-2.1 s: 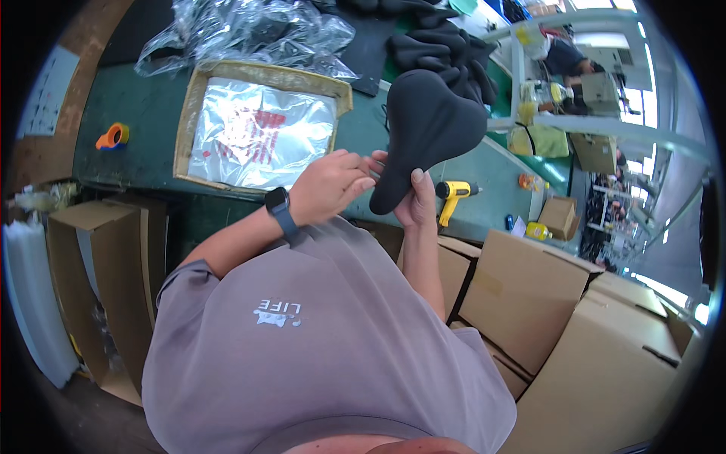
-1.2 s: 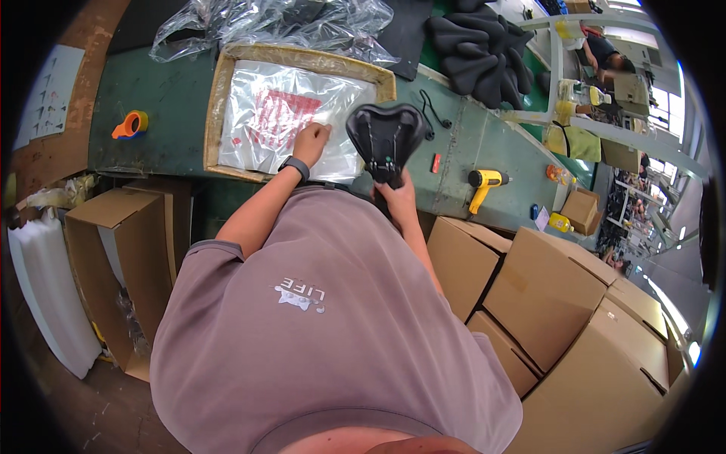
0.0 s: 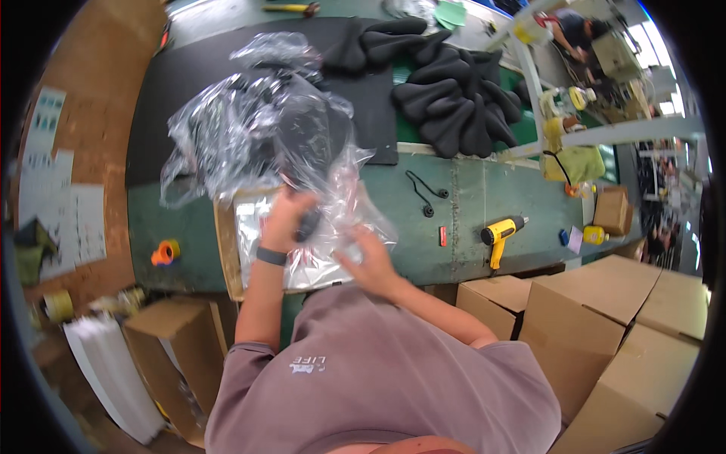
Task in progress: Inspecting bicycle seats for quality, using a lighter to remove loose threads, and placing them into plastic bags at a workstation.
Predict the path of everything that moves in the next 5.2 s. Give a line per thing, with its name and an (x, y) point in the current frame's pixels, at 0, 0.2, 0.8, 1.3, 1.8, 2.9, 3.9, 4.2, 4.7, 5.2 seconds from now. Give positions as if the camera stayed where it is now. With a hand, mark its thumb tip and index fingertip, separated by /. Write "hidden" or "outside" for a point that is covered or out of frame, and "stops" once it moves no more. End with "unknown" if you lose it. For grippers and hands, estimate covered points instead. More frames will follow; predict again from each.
black bicycle seat: (304, 148) (270, 112) hidden hidden hidden hidden hidden hidden hidden hidden
black bicycle seat: (444, 128) (444, 128) (428, 139) (460, 170) (384, 269) (384, 327) (412, 311) (429, 272) (323, 268) (402, 264)
clear plastic bag with red print: (312, 142) (261, 122) (261, 122) (261, 122) hidden hidden hidden hidden hidden hidden
clear plastic bag with red print: (346, 221) (311, 226) (295, 240) (303, 233) (277, 289) (277, 289) (277, 289) (269, 289) (278, 326) (318, 308)
left hand: (311, 195)/(306, 179) (244, 123)/(249, 121) (332, 273)/(333, 256) (313, 247)/(305, 234) (432, 298)/(443, 271) (390, 319)/(366, 274) (332, 235)/(332, 233) (298, 255)/(302, 247) (296, 259)/(303, 251) (292, 255)/(298, 251)
right hand: (338, 256)/(342, 226) (340, 272)/(325, 260) (444, 107)/(463, 116) (446, 232)/(456, 224) (430, 284)/(390, 310) (429, 317)/(377, 340) (450, 347)/(388, 331) (409, 310)/(420, 289) (341, 299)/(330, 277) (428, 296)/(395, 267)

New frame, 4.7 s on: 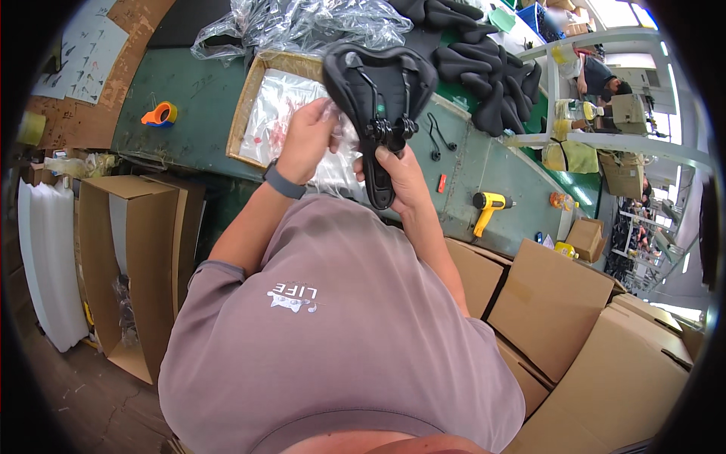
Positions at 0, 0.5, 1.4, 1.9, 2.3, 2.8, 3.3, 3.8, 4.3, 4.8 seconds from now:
black bicycle seat: (379, 108) (462, 119) (470, 142) (401, 53) (282, 10) outside hidden hidden hidden hidden
black bicycle seat: (489, 113) (489, 113) (489, 113) (489, 113) (480, 116) (466, 91) (438, 94) (442, 137) (462, 159) (443, 182)
clear plastic bag with red print: (318, 136) (369, 134) (392, 122) (400, 56) (277, 19) (273, 23) (273, 23) hidden hidden hidden
left hand: (338, 110)/(347, 106) (327, 113)/(331, 115) (356, 76)/(361, 80) (387, 90)/(368, 78) (288, 43)/(270, 36) (337, 51)/(314, 24) (473, 210)/(495, 180) (392, 66)/(385, 39) (360, 115)/(352, 116) (343, 141)/(347, 138)
right hand: (377, 153)/(361, 143) (466, 171)/(436, 141) (442, 204)/(436, 168) (416, 141)/(412, 107) (489, 89)/(509, 94) (487, 103)/(493, 107) (473, 157)/(447, 144) (469, 181)/(413, 166) (467, 221)/(425, 194) (414, 214)/(425, 202)

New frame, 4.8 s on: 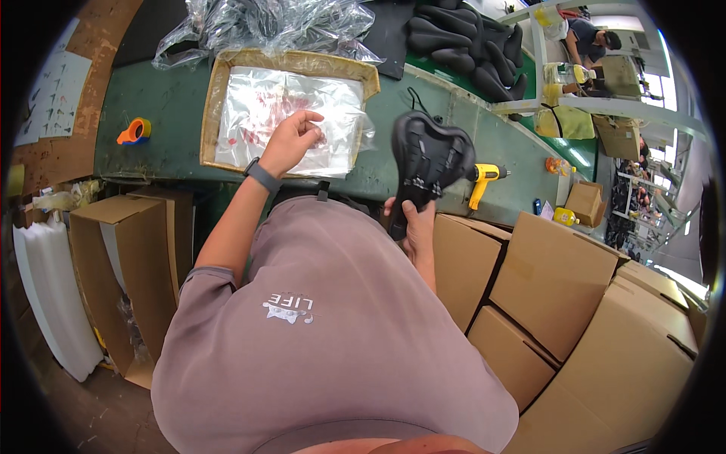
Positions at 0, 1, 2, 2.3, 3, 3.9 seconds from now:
black bicycle seat: (429, 161) (411, 67) outside outside outside hidden
black bicycle seat: outside outside outside (400, 18) (482, 136) (422, 135)
clear plastic bag with red print: (295, 123) (403, 73) (273, 6) outside (267, 4) (267, 4)
left hand: (318, 130)/(322, 127) (358, 100)/(352, 86) (291, 29)/(260, 18) (291, 25)/(257, 17) (426, 177)/(436, 142) (346, 75)/(338, 82)
right hand: (401, 198)/(412, 183) (388, 111)/(410, 90) outside (398, 42)/(405, 33) (517, 158)/(505, 138) (452, 191)/(396, 195)

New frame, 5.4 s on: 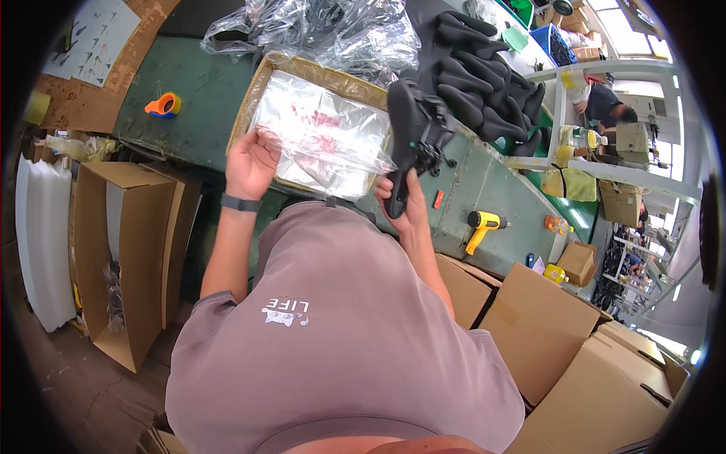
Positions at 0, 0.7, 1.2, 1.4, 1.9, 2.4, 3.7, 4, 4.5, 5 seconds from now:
black bicycle seat: (415, 134) (374, 98) (330, 9) outside outside hidden hidden hidden hidden hidden
black bicycle seat: (461, 106) (461, 106) (461, 106) (461, 106) (449, 92) (439, 164) (380, 206) (378, 208) (386, 208) (386, 208)
clear plastic bag with red print: (327, 148) (378, 100) (323, 11) (358, 3) (358, 3) hidden hidden hidden hidden hidden
left hand: (252, 126)/(263, 123) (371, 160)/(356, 130) (231, 68)/(220, 75) (234, 72)/(220, 79) (379, 109)/(379, 86) (483, 188)/(496, 164) (389, 202)/(380, 193) (390, 195)/(390, 186) (394, 190)/(392, 186) (393, 184)/(392, 165)
right hand: (414, 169)/(391, 165) (380, 190)/(397, 155) (421, 173)/(431, 158) (434, 116)/(444, 100) (476, 99)/(489, 93) (466, 199)/(426, 195) (375, 215)/(380, 216) (370, 217)/(382, 216) (381, 214)/(381, 210) (385, 213)/(382, 210)

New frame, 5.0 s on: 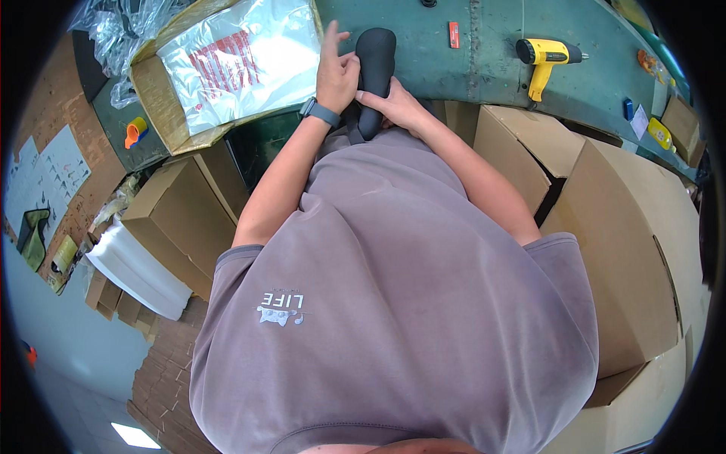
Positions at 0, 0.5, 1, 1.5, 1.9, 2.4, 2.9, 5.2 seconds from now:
black bicycle seat: (373, 77) (378, 73) (380, 75) (380, 73) (376, 72) (374, 70) (374, 71) (136, 321)
orange lighter: (454, 34) (454, 34) (453, 29) (419, 37) (389, 51) (379, 47) (378, 47) outside
left hand: (356, 50)/(343, 27) (364, 51)/(362, 47) (362, 60)/(360, 60) (352, 53)/(352, 56) (355, 53)/(352, 54) (357, 53)/(352, 51) (357, 54)/(353, 52) (67, 328)/(61, 233)
right hand: (354, 96)/(369, 82) (358, 91)/(379, 75) (451, 31)/(467, 20) (413, 43)/(410, 32) (381, 61)/(390, 49) (378, 58)/(387, 49) (378, 58)/(384, 50) (192, 415)/(183, 398)

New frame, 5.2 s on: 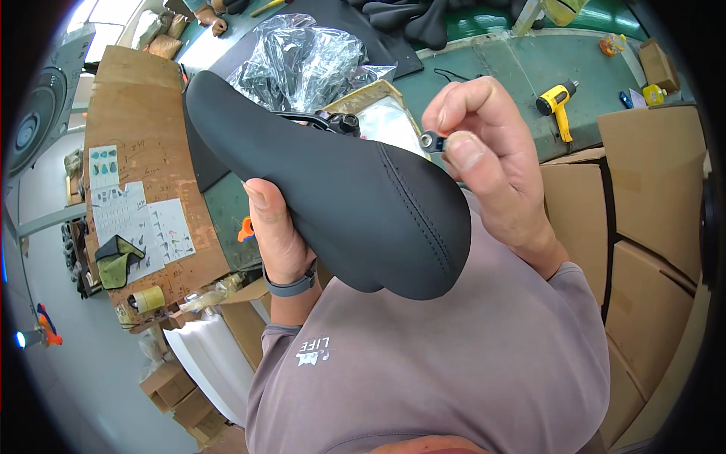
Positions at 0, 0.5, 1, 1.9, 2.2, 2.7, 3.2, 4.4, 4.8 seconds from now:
black bicycle seat: (340, 199) (322, 198) (317, 195) (316, 188) (314, 178) (318, 171) (316, 170) (307, 167) (307, 162)
orange lighter: (438, 143) (437, 159) (450, 159) (460, 153) (484, 169) (506, 124) (475, 124) (452, 128) (459, 151)
left hand: (230, 187)/(284, 131) (221, 213)/(254, 133) (237, 233)/(246, 133) (244, 236)/(246, 123) (237, 225)/(241, 117) (251, 214)/(250, 107) (214, 203)/(241, 118) (224, 197)/(246, 115) (228, 189)/(247, 111)
right hand: (449, 136)/(446, 121) (421, 166)/(431, 144) (446, 173)/(447, 147) (455, 195)/(462, 142) (459, 270)/(433, 123) (545, 158)/(471, 59) (469, 156)/(488, 97) (433, 172)/(457, 111) (437, 237)/(399, 124)

